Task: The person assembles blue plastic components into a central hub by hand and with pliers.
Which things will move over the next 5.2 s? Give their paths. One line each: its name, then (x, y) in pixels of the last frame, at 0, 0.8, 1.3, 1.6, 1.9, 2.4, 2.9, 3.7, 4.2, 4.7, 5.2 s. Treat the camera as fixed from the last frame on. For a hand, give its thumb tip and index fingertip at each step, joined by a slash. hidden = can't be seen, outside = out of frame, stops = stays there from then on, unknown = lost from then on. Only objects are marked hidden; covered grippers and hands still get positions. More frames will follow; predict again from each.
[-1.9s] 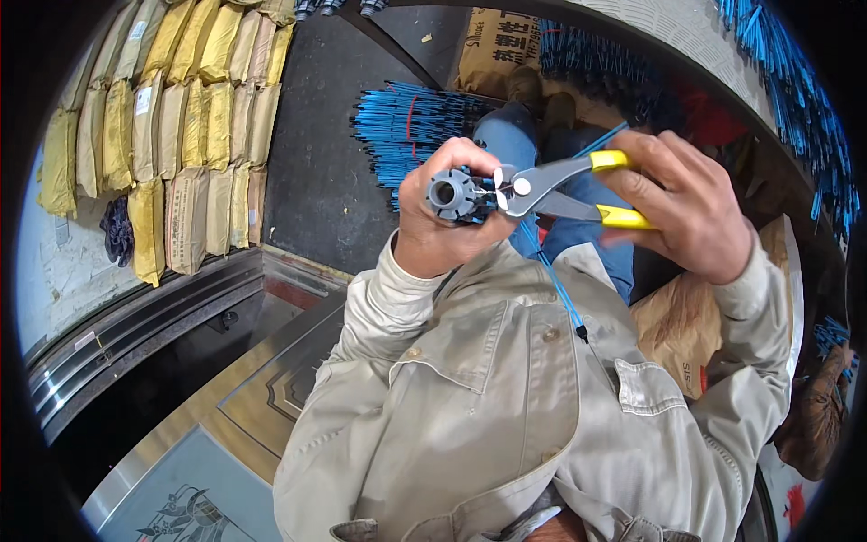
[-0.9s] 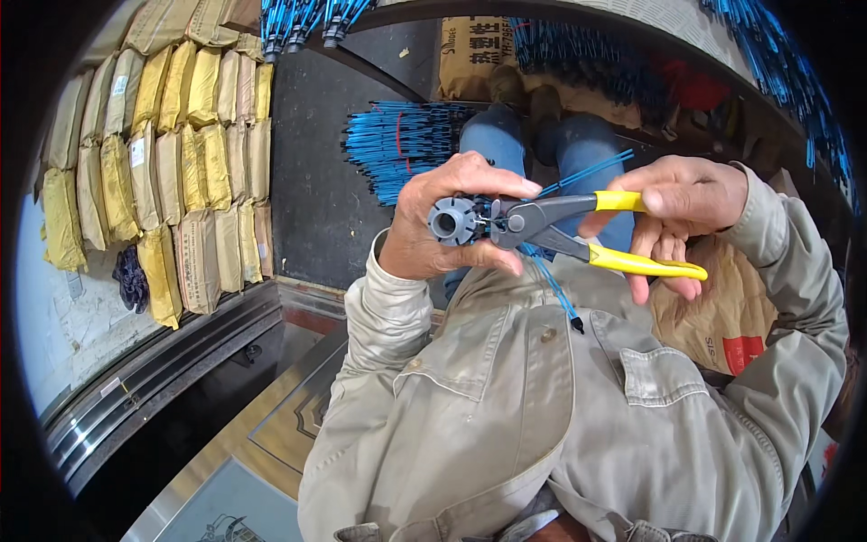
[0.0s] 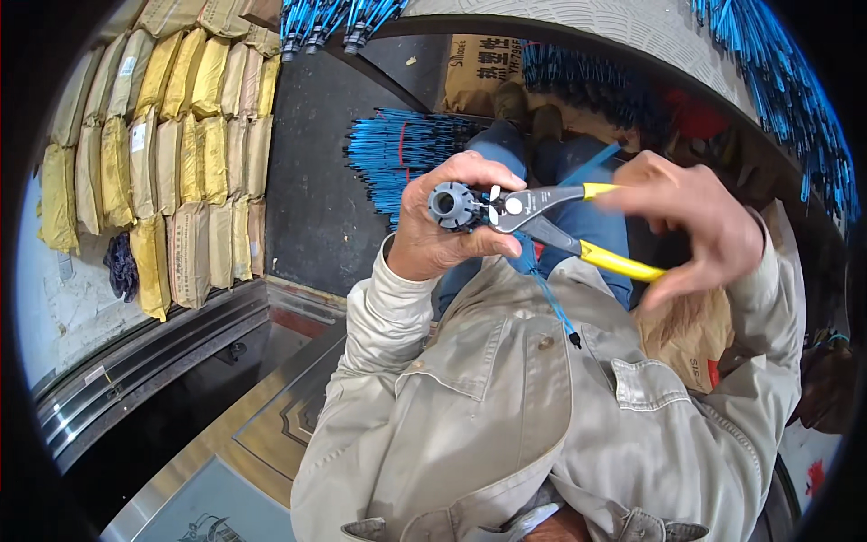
yellow-handled pliers: (569, 222) (568, 194) (571, 187) (568, 201) (572, 199) (534, 217) (605, 217) (636, 72) (661, 33) stops
blue umbrella rib assembly: (494, 224) (493, 221) (483, 213) (482, 218) (487, 214) (483, 213) (494, 243) (434, 205) (456, 198) (471, 222) (476, 240)
left hand: (522, 266)/(516, 185) (542, 246)/(511, 177) (510, 256)/(490, 177) (499, 272)/(484, 187) (495, 274)/(485, 185) (497, 270)/(484, 183) (495, 300)/(506, 193) (405, 207)/(417, 130) (305, 194)/(338, 159) (430, 201)/(450, 181) (420, 195)/(440, 187)
right hand: (655, 266)/(604, 219) (593, 219)/(597, 188) (604, 247)/(618, 224) (598, 257)/(612, 229) (593, 249)/(605, 223) (555, 236)/(557, 222) (634, 255)/(637, 231) (653, 123)/(664, 92) (540, 179)/(520, 106) (463, 241)/(452, 173) (506, 260)/(497, 216)

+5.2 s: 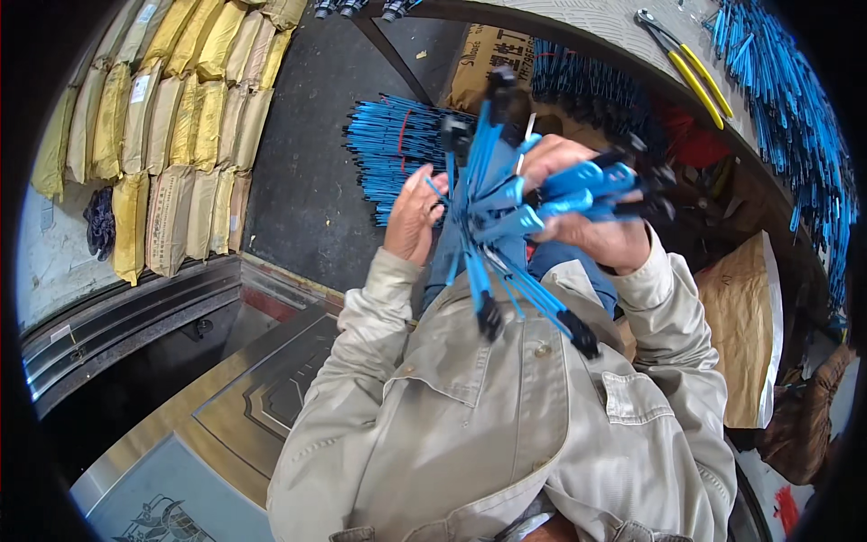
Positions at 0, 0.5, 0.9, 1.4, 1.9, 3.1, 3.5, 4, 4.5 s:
blue umbrella rib assembly: (504, 214) (509, 239) (502, 263) (496, 276) (509, 236) (483, 182) (494, 213) (521, 251) (526, 265)
gray notched plastic hub with stem: hidden hidden hidden hidden hidden hidden outside (544, 196) (536, 249)
left hand: (427, 178)/(445, 175) (495, 243)/(484, 178) (506, 288)/(496, 252) (482, 258)/(485, 270) (492, 274)/(482, 251) (458, 203)/(487, 179) (463, 239)/(496, 213) (514, 268)/(527, 229) (521, 274)/(534, 228)
right hand: (533, 237)/(527, 194) (510, 249)/(507, 220) (510, 272)/(524, 237) (505, 309)/(515, 271) (531, 245)/(534, 219) outside outside (570, 186)/(542, 124) (621, 253)/(556, 172)

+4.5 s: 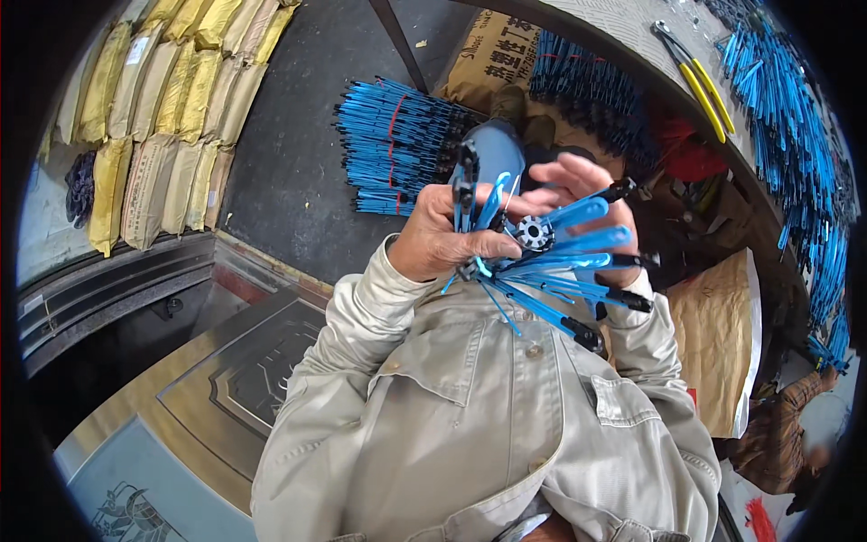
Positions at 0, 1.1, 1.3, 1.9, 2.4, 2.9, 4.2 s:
left hand: (516, 260)/(532, 214) (514, 261)/(506, 221) (514, 263)/(503, 221) (513, 251)/(510, 207) unknown
right hand: (623, 243)/(558, 159) (539, 221)/(533, 212) (536, 220)/(531, 211) (529, 252)/(542, 204) (525, 258)/(540, 217) (528, 251)/(540, 219) (535, 270)/(545, 226)

